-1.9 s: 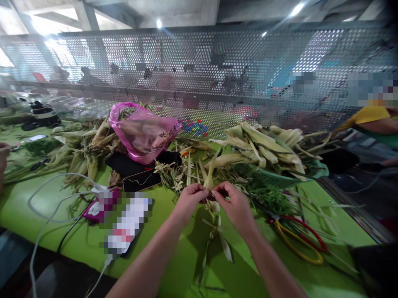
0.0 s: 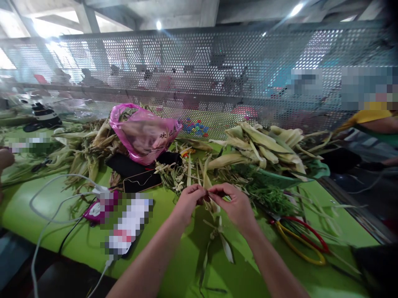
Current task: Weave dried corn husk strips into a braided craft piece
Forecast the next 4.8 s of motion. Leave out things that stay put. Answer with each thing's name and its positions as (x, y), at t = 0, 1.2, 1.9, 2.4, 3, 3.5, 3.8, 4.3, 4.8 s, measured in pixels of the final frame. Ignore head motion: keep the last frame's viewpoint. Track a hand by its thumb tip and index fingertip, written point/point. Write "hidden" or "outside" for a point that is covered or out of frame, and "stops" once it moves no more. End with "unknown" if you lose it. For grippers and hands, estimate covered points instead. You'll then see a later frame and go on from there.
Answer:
braided corn husk piece: (215, 210) (215, 211) (212, 218) stops
red and yellow handled scissors: (289, 232) (289, 232) (293, 236) (276, 236) (250, 236) (245, 235) (245, 234) (245, 233) (251, 228)
left hand: (208, 194)/(205, 196) (210, 188)/(207, 190) (208, 190)/(204, 192) (206, 188)/(203, 190) (208, 189)/(207, 193) (214, 195)/(212, 199) (215, 195)/(213, 200) (213, 195)/(210, 199) (212, 194)/(210, 197)
right hand: (212, 193)/(211, 192) (230, 189)/(228, 191) (315, 248)/(297, 221) unknown

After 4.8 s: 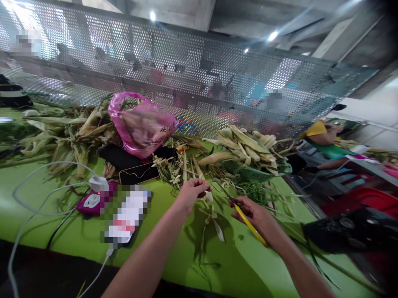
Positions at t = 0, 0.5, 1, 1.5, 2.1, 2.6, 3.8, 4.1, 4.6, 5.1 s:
braided corn husk piece: (210, 205) (211, 206) (210, 203) (214, 216) (219, 197) (220, 197) (222, 197) (220, 193) (217, 191) (220, 198)
red and yellow handled scissors: (241, 212) (251, 211) (262, 209) stops
left hand: (212, 184)/(208, 188) (214, 185)/(211, 187) (214, 186)/(210, 185) (211, 221)/(213, 218) (217, 198)/(217, 194) (225, 197)/(217, 194) (229, 195)/(220, 196) (224, 190)/(218, 193) (223, 189)/(217, 192) (226, 195)/(222, 197)
right hand: (231, 212)/(229, 204) (229, 194)/(224, 190) (214, 186)/(214, 188) (229, 186)/(229, 186) (226, 192)/(224, 196) (226, 194)/(226, 200) (225, 189)/(224, 191) (224, 189)/(222, 188) (222, 191)/(220, 193) (223, 190)/(222, 192)

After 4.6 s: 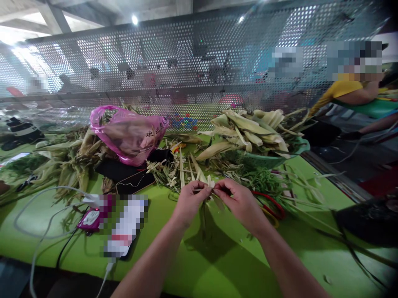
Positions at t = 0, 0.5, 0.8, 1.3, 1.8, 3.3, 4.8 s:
braided corn husk piece: (210, 190) (213, 198) (205, 193) (202, 196) (193, 188) (194, 187) (215, 206)
left hand: (214, 187)/(210, 191) (218, 193)/(217, 196) (205, 183)/(203, 185) (201, 182)/(199, 183) (191, 177)/(188, 177) (193, 177)/(192, 179) (215, 208)/(218, 211)
right hand: (215, 189)/(214, 191) (215, 188)/(216, 189) (211, 188)/(211, 187) (205, 197)/(208, 199) (259, 186)/(248, 183) (258, 179)/(253, 168) (215, 193)/(217, 196)

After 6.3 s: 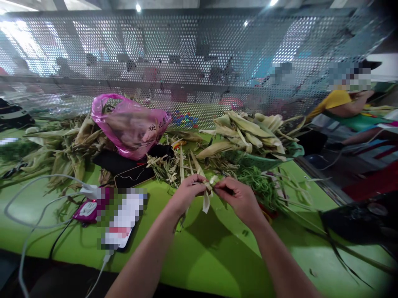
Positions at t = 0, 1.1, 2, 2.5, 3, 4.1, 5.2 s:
braided corn husk piece: (208, 190) (206, 191) (208, 191) (202, 185) stops
red and yellow handled scissors: (265, 212) (265, 212) (265, 212) (265, 212) (249, 202) (252, 222) (240, 208)
left hand: (208, 187)/(208, 184) (207, 185)/(203, 184) (214, 186)/(210, 183) (206, 180)/(202, 179) (203, 178)/(200, 176) (199, 175)/(197, 174) (203, 176)/(199, 176)
right hand: (216, 189)/(215, 190) (214, 190)/(211, 192) (216, 188)/(217, 191) (239, 186)/(236, 178) (260, 212)/(251, 197) (265, 226)/(243, 209) (233, 205)/(229, 199)

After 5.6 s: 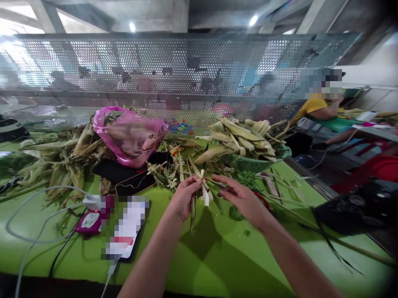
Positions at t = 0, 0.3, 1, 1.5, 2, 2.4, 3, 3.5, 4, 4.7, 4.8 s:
braided corn husk piece: (203, 186) (203, 186) (206, 188) (208, 195) (207, 189) (207, 186) (214, 192) (207, 203) stops
left hand: (205, 182)/(202, 181) (206, 182)/(201, 181) (207, 184)/(204, 184) (211, 189)/(207, 188) (207, 184)/(202, 183) (206, 182)/(204, 179) (209, 189)/(217, 186) (206, 205)/(209, 204) (205, 203)/(206, 202) stops
right hand: (222, 190)/(214, 179) (205, 189)/(205, 180) (211, 186)/(210, 181) (211, 189)/(211, 191) (216, 186)/(215, 181) (213, 185)/(212, 180) (220, 185)/(219, 187) (209, 198)/(210, 200) (208, 199)/(204, 197) (208, 198)/(207, 194) (208, 197)/(208, 195)

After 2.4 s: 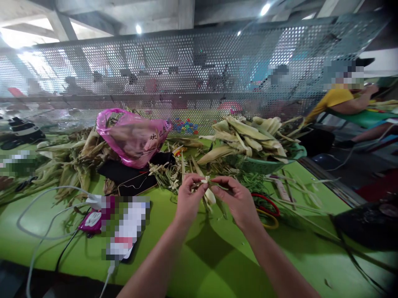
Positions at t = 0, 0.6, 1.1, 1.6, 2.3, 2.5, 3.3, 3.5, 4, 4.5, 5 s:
braided corn husk piece: (207, 189) (215, 196) (209, 206) (208, 205) (208, 204) (207, 204) (209, 206) (210, 206) (209, 208) (207, 207) (206, 205)
left hand: (207, 184)/(205, 182) (210, 192)/(218, 189) (208, 209)/(210, 207) (206, 206)/(207, 205) (206, 206)/(205, 204) (206, 207)/(204, 203) (206, 206)/(206, 204) (206, 206)/(206, 204) (206, 206)/(204, 203) (202, 207)/(204, 204) (199, 202)/(207, 199)
right hand: (213, 188)/(213, 182) (221, 189)/(220, 190) (211, 201)/(212, 203) (210, 202)/(206, 200) (210, 201)/(209, 197) (210, 200)/(209, 198) (212, 202)/(209, 201) (212, 205)/(208, 203) (212, 206)/(211, 208) (209, 206)/(205, 202) (205, 208)/(203, 198)

